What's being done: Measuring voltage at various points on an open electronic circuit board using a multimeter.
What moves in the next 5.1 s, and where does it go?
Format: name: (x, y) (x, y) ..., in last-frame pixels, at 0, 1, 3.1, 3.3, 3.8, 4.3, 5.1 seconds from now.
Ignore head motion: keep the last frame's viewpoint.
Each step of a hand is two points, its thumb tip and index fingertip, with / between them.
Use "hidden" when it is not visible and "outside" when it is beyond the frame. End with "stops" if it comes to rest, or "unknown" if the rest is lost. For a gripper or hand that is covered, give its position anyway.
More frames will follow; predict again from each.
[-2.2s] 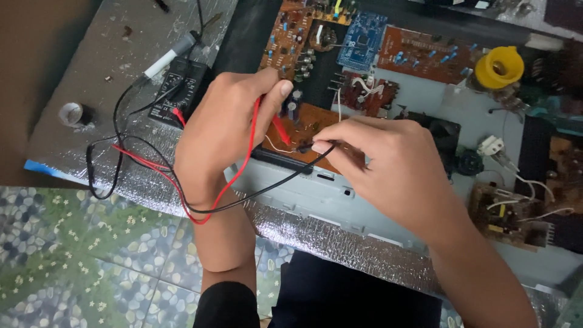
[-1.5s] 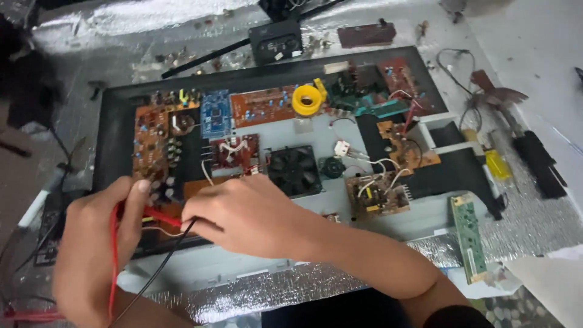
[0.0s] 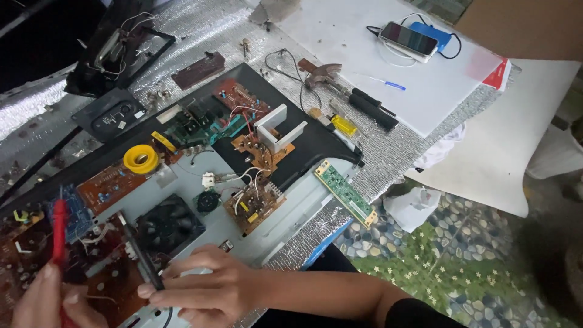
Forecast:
red multimeter probe with lead: (59, 232) (19, 229) (195, 243) (193, 250) (198, 242) (206, 237) (207, 324)
black multimeter probe with lead: (141, 255) (162, 269) hidden (189, 222) (221, 200) (221, 206) (189, 302)
left hand: (73, 285)/(55, 262) (68, 285)/(30, 267) unknown
right hand: (181, 308)/(156, 295) (182, 323)/(165, 299) (216, 318)/(191, 268) (203, 308)/(190, 259) (212, 288)/(224, 232) (215, 282)/(228, 229) outside

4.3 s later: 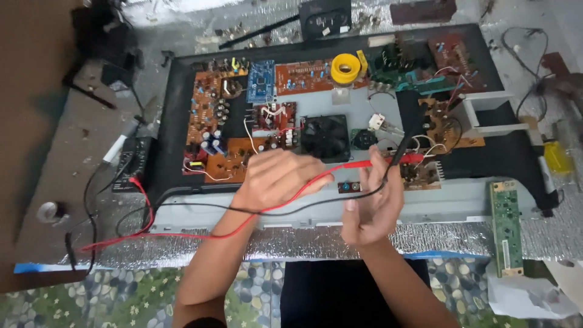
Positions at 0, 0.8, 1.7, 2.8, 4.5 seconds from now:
red multimeter probe with lead: (383, 161) (340, 227) (318, 220) (322, 220) (357, 207)
black multimeter probe with lead: (404, 144) (344, 200) hidden hidden (358, 187)
left hand: (327, 176)/(327, 168) outside (346, 300)/(330, 275) (342, 320)/(342, 317) outside
right hand: (349, 202)/(396, 169) (324, 262)/(327, 238) (318, 237)/(329, 223) (331, 243)/(330, 220) (356, 241)/(346, 207)

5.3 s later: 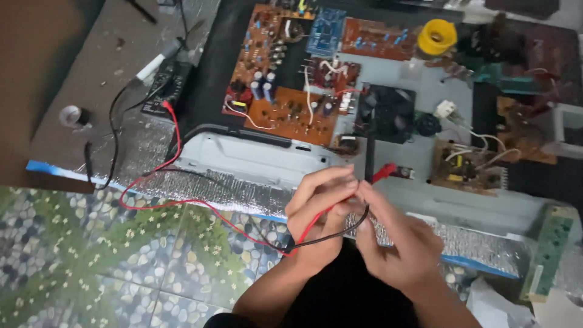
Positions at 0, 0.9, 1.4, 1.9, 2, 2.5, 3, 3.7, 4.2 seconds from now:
red multimeter probe with lead: (375, 179) (190, 18) (190, 44) (195, 73) (194, 73) (199, 71) (200, 72) stops
black multimeter probe with lead: (370, 153) (267, 16) (232, 49) (218, 67) (218, 71) (221, 74) stops
left hand: (344, 206)/(351, 185) (181, 9)/outside (187, 26)/(182, 22) (182, 28)/(193, 45) (180, 28)/(191, 41) (190, 31)/(195, 49) (192, 31)/(195, 50) (194, 32)/(198, 49) (200, 36)/(200, 53)
right hand: (368, 213)/(363, 187) outside/(272, 3) (235, 33)/(235, 36) (222, 52)/(221, 58) (223, 56)/(221, 61) (224, 59)/(224, 64) (224, 59)/(225, 62) (225, 60)/(223, 62) (222, 60)/(230, 67)

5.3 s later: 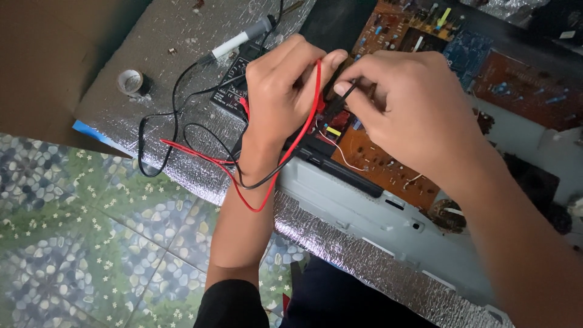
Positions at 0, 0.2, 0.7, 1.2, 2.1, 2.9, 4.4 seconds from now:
red multimeter probe with lead: (321, 102) (320, 97) (335, 96) (336, 100) (341, 103) (343, 103) (331, 80)
black multimeter probe with lead: (336, 105) (345, 98) (355, 97) (357, 98) (364, 100) (365, 100) (363, 94)
left hand: (336, 52)/(322, 71) (327, 53)/(317, 69) (349, 64)/(335, 71) (356, 67)/(343, 76) (360, 73)/(353, 77) (356, 74)/(345, 85) (336, 52)/(336, 58)
right hand: (346, 86)/(349, 91) (360, 70)/(362, 84) (364, 76)/(364, 83) (365, 79)/(367, 90) (373, 83)/(375, 86) (375, 83)/(376, 85) (369, 65)/(371, 69)

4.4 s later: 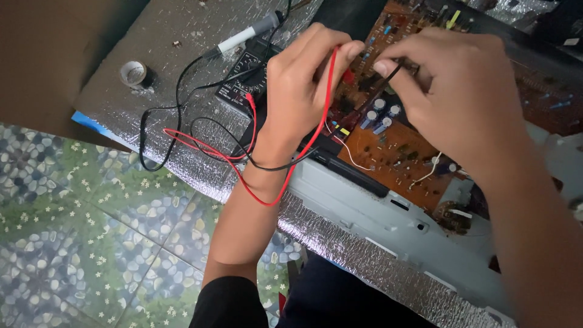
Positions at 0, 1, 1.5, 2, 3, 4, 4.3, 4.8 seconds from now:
right hand: (383, 62)/(383, 67) (375, 57)/(375, 63) (375, 56)/(375, 62) (375, 56)/(375, 62) (374, 52)/(375, 58) (375, 54)/(377, 60) (374, 53)/(377, 57) (374, 53)/(376, 63)

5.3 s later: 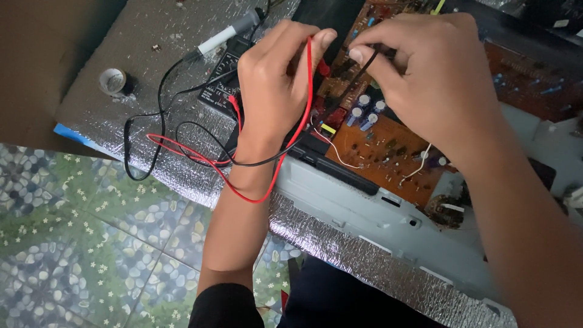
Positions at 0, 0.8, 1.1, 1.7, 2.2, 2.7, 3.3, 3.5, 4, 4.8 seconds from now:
red multimeter probe with lead: (323, 67) (323, 68) (323, 68) (323, 68) (323, 68) (360, 58) (354, 63) (354, 62) (354, 61) (359, 57)
black multimeter probe with lead: (354, 79) (352, 79) (352, 80) (352, 80) (355, 81) (382, 56) (380, 56) stops
left hand: (326, 34)/(323, 45) (327, 33)/(323, 45) (327, 34)/(323, 46) (328, 33)/(322, 47) (328, 35)/(322, 48) (353, 50)/(355, 52) (352, 48)/(355, 56) (352, 47)/(355, 55) (352, 46)/(352, 56) (358, 44)/(355, 55)
right hand: (353, 49)/(355, 54) (352, 48)/(354, 54) (351, 49)/(354, 52) (352, 50)/(354, 53) (354, 50)/(357, 56) (394, 34)/(391, 36) (396, 31)/(391, 38) (398, 32)/(393, 40) (396, 32)/(392, 39) (393, 30)/(391, 33)

